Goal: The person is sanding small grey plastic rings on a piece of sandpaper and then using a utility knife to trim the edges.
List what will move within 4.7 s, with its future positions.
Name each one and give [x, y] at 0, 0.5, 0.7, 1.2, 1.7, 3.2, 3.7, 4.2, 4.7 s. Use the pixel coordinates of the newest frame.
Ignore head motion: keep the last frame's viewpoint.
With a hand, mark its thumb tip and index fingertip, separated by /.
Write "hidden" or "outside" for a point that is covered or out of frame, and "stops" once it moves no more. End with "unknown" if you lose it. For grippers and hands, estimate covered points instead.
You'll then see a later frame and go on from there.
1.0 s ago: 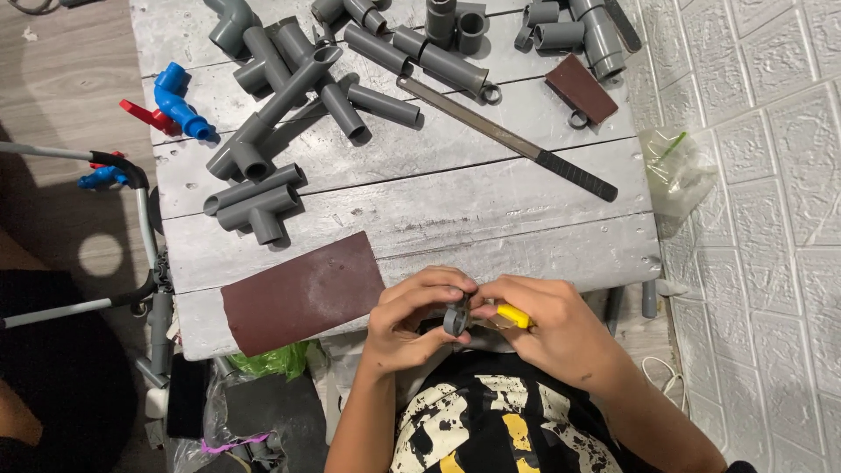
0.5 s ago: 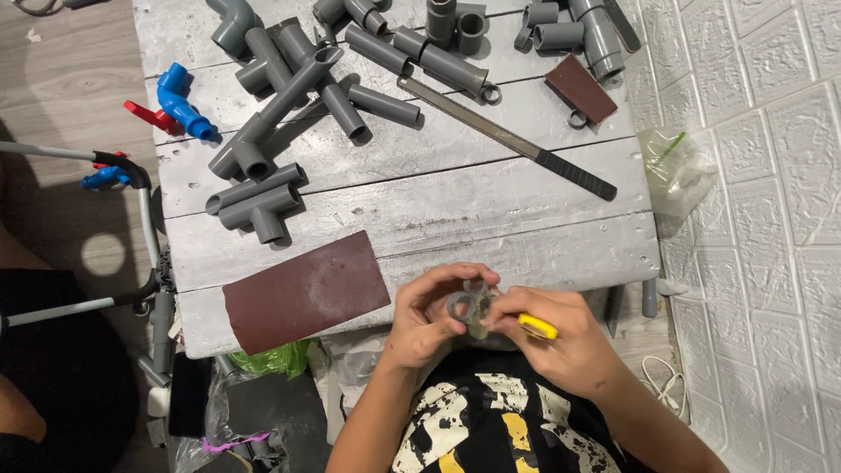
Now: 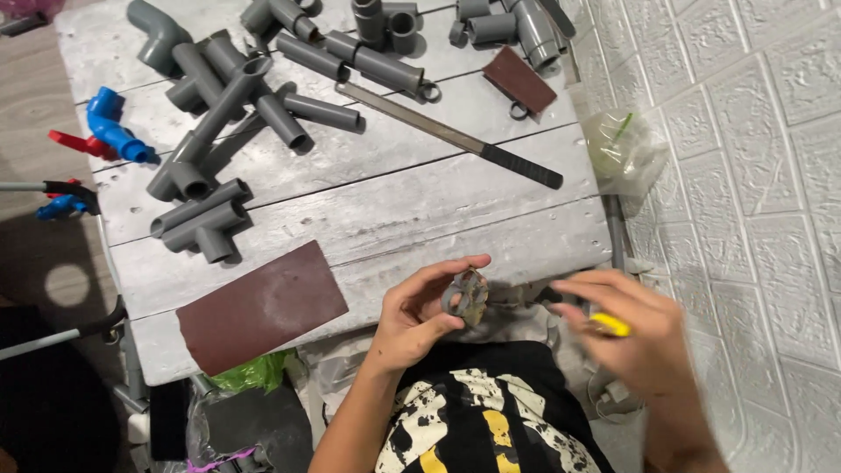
cluster of grey plastic rings: [467, 297] [499, 309] [503, 310] [472, 300] [463, 296] [458, 299] [435, 286] [438, 308] [441, 307]
yellow utility knife: [606, 325] [553, 314] [556, 316] [636, 319] [545, 316] [504, 334] [514, 340] [500, 349] [517, 351]
left hand: [464, 326]/[463, 266] [511, 335]/[508, 289] [513, 337]/[512, 288] [466, 328]/[464, 271] [451, 303]/[468, 270] [460, 331]/[464, 310] [427, 314]/[427, 288] [444, 337]/[431, 320] [446, 338]/[429, 323]
right hand: [566, 316]/[560, 287] [517, 300]/[517, 290] [520, 308]/[522, 289] [619, 332]/[607, 312] [538, 328]/[521, 284] [500, 350]/[499, 333] [497, 354]/[491, 340] [462, 341]/[457, 328] [467, 333]/[464, 313]

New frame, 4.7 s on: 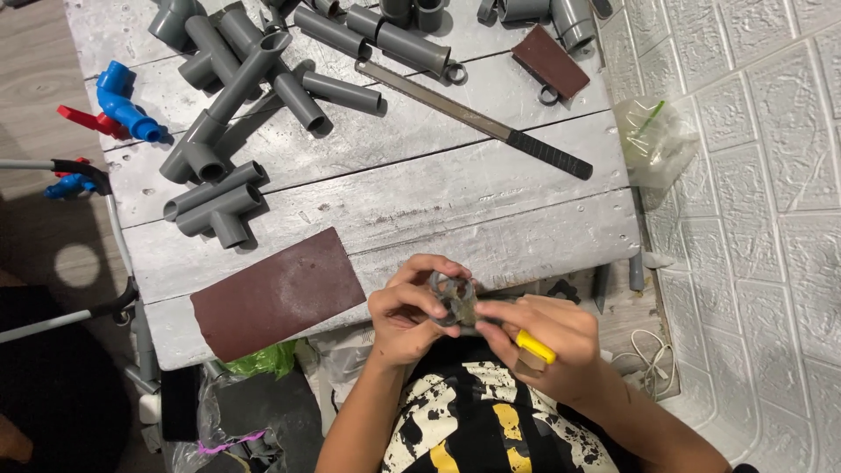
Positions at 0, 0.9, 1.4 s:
yellow utility knife: [532, 347] [519, 356] [518, 361]
left hand: [458, 331]/[442, 315] [460, 322]/[454, 320] [474, 324]/[458, 306]
right hand: [481, 327]/[478, 306] [472, 343]/[473, 330] [490, 330]/[483, 317]

